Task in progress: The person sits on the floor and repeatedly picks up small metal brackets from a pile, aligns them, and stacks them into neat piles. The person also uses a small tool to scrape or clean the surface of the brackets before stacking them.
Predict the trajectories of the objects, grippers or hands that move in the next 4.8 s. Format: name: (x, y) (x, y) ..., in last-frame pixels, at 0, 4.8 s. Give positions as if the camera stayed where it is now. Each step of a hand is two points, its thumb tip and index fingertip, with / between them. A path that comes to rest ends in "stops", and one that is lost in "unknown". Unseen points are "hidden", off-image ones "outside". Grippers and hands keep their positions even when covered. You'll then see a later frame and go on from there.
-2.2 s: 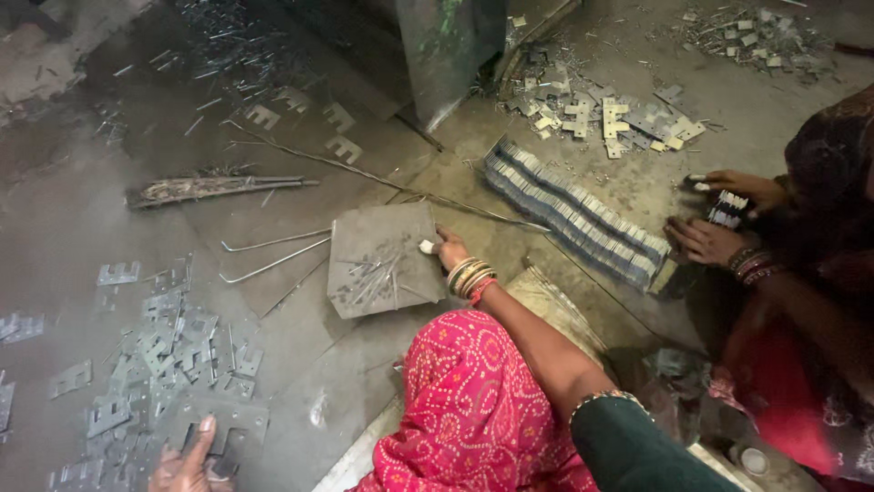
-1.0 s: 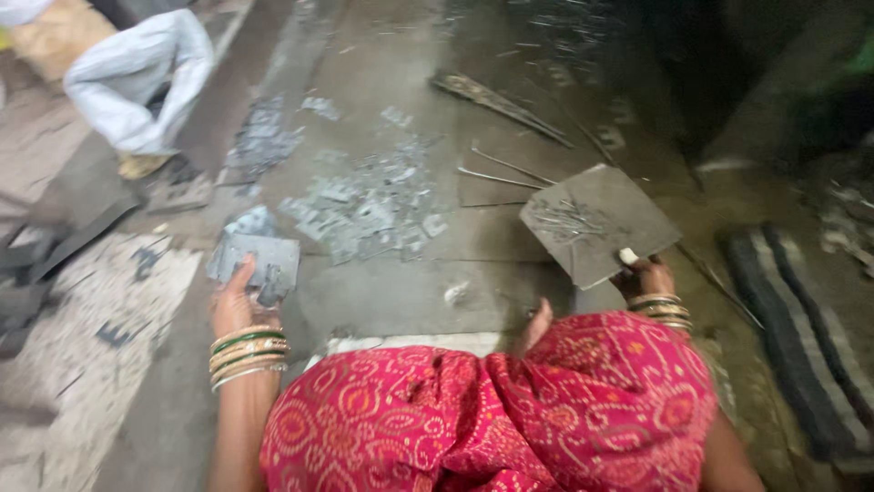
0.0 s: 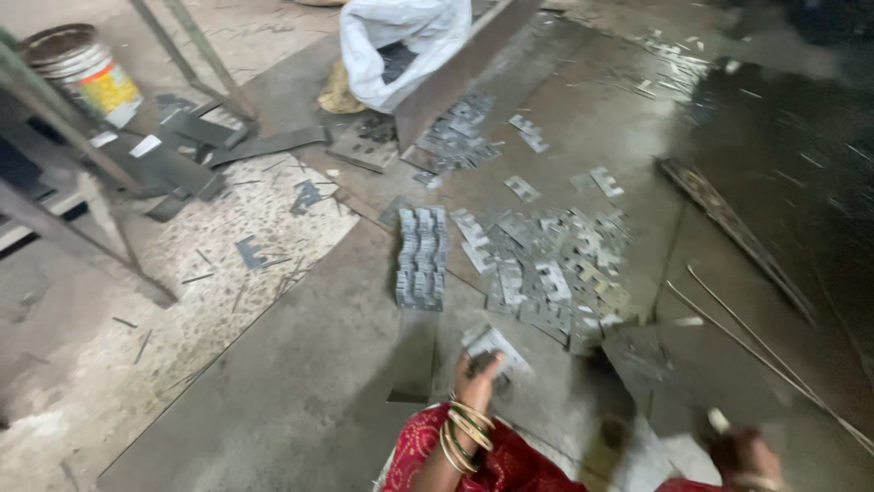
square metal sheet: (690, 379) (832, 480)
right hand: (714, 403)/(727, 403) outside/(700, 470)

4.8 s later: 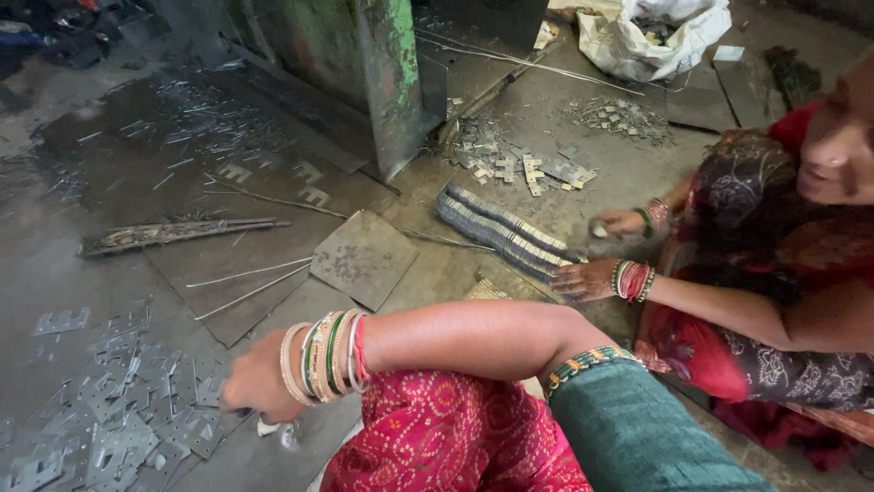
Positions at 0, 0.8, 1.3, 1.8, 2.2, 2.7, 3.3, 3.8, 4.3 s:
small stack of E-shaped metal brackets: hidden hidden hidden hidden outside outside (311, 447) (318, 429) (319, 417)
right hand: (270, 422)/(245, 409) (302, 408)/(285, 400) (317, 401)/(300, 396) (328, 394)/(313, 390) (335, 392)/(323, 389) (330, 386)/(324, 385) (333, 374)/(307, 369) (334, 377)/(309, 383) (329, 396)/(323, 397)

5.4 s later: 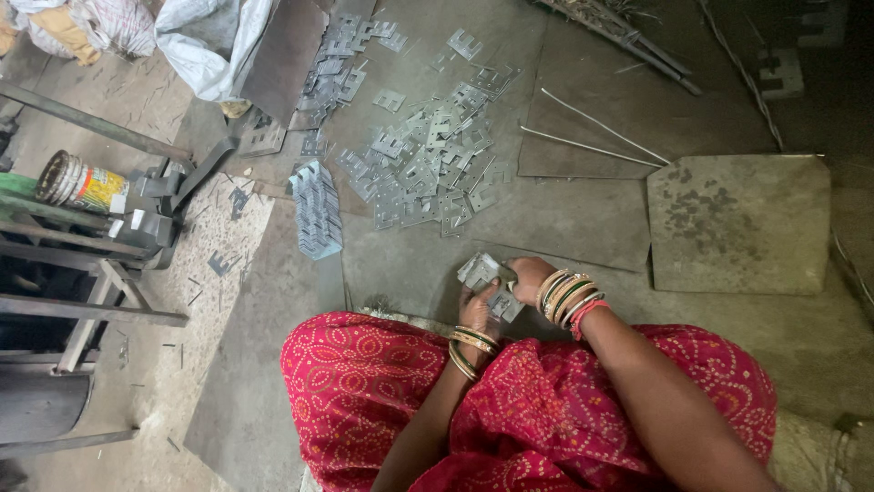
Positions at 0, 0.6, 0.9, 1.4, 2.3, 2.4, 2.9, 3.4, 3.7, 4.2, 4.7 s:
small stack of E-shaped metal brackets: (490, 286) (492, 287) (494, 288) (499, 289) (479, 272) (468, 270) (382, 240) (467, 264) (451, 280) (442, 275) (433, 264)
left hand: (497, 282)/(487, 270) (498, 283)/(489, 271) (500, 283)/(490, 270) (501, 275)/(502, 270) (482, 253)/(496, 250) (472, 254)/(479, 246) (385, 236)/(366, 223) (449, 276)/(461, 257) (460, 290)/(455, 269) (392, 264)/(423, 249) (428, 272)/(429, 260)
right hand: (514, 286)/(502, 269) (516, 286)/(506, 273) (515, 286)/(505, 274) (517, 291)/(509, 279) (500, 271)/(482, 251) (492, 269)/(471, 246) (488, 299)/(478, 245) (476, 264)/(466, 227) (465, 280)/(453, 261) (466, 282)/(456, 250) (483, 286)/(475, 253)

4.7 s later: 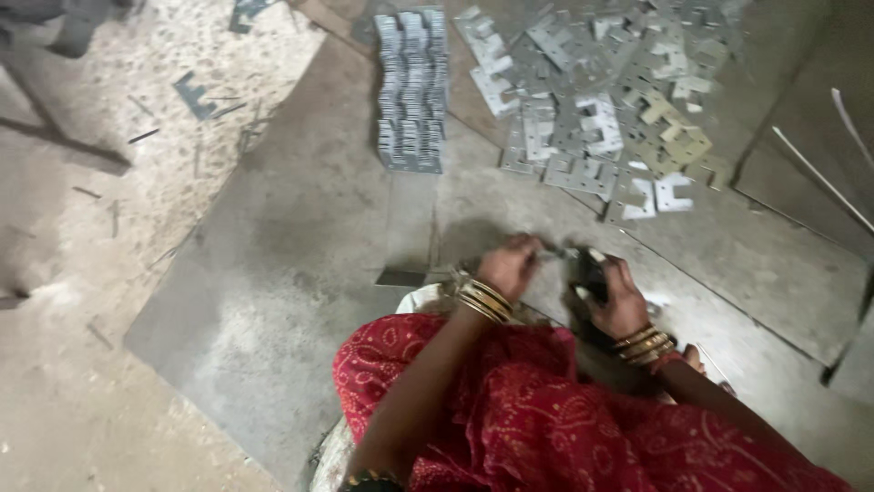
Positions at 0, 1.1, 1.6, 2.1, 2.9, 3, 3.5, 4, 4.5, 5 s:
square metal sheet: (860, 362) outside outside (807, 350) (793, 324) stops
small stack of E-shaped metal brackets: (546, 253) (439, 239) (431, 237) (440, 234) (464, 235) (466, 234) (471, 227) (481, 230) (491, 239) (513, 228)
bent wire tongs: (836, 164) (836, 164) (836, 164) (836, 164) (833, 180) (825, 162) (696, 185) (710, 116) (703, 97) (684, 164)
left hand: (536, 259)/(540, 244) (463, 244)/(449, 221) (452, 241)/(442, 226) (459, 239)/(452, 225) (482, 236)/(476, 225) (485, 234)/(479, 224) (491, 226)/(483, 215) (504, 230)/(495, 217) (510, 246)/(502, 232) (535, 231)/(525, 217)
right hand: (586, 294)/(598, 258) (850, 253)/outside (817, 302)/outside (741, 326)/(782, 303) outside outside (702, 257)/(688, 230) (721, 218)/(725, 206) (704, 178)/(729, 151) (675, 244)/(697, 218)

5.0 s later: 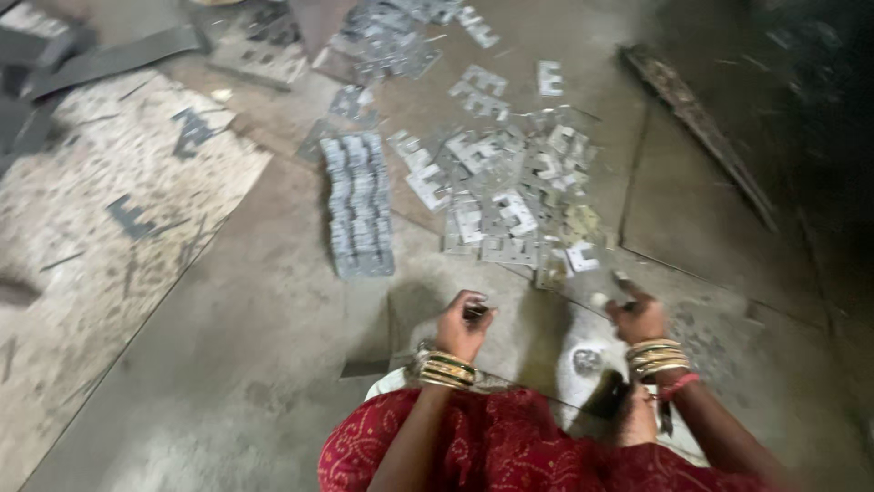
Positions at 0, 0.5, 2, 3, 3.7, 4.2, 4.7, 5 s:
small stack of E-shaped metal brackets: (474, 312) (462, 318) (468, 308) (468, 313) (467, 316) (450, 317) (451, 322) (459, 324)
bent wire tongs: (598, 239) (463, 131) (467, 102) (524, 174) (561, 225) (573, 258) (634, 169) (619, 136)
loose pile of E-shaped metal brackets: (516, 198) (513, 180) (500, 180) (516, 189) (532, 200) (537, 205) stops
left hand: (494, 311)/(483, 300) (480, 315)/(467, 305) (489, 304)/(475, 296) (490, 310)/(477, 302) (487, 315)/(476, 307) (473, 315)/(450, 297) (480, 330)/(449, 286) (484, 332)/(458, 284)
right hand: (608, 304)/(617, 281) (526, 194)/(532, 170) (547, 145)/(550, 126) (592, 219)/(589, 200) (634, 284)/(644, 263) (664, 301)/(666, 283) (654, 234)/(670, 221) (609, 175)/(627, 164)

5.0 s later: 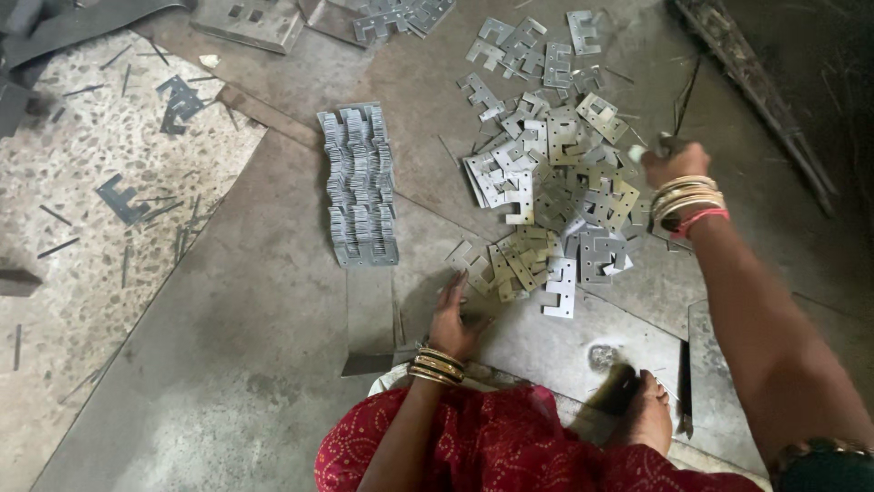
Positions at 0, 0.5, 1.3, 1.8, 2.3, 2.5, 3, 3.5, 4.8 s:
small stack of E-shaped metal brackets: (466, 312) (479, 318) (480, 323) (484, 327) (476, 329) (467, 331) (483, 330) (499, 333) (486, 322)
bent wire tongs: (655, 116) (639, 204) (671, 297) (706, 392) (711, 329) (665, 204) (672, 279) (717, 236) (724, 243)
loose pile of E-shaped metal brackets: (553, 189) (543, 191) (546, 200) (543, 206) (544, 209) (544, 209) (542, 222) stops
left hand: (492, 320)/(465, 269) (509, 331)/(493, 290) (509, 332)/(493, 299) (511, 337)/(496, 300) (502, 338)/(486, 303) (493, 338)/(477, 307) (505, 340)/(492, 307) (516, 340)/(505, 310) (460, 300)/(484, 297)
right hand: (639, 151)/(661, 137) (642, 274)/(659, 246) (657, 372)/(680, 352) (636, 380)/(645, 364) (702, 417)/(715, 386) (675, 292)/(690, 262) (664, 349)/(684, 314) (677, 300)/(681, 275) (549, 334)/(574, 295)

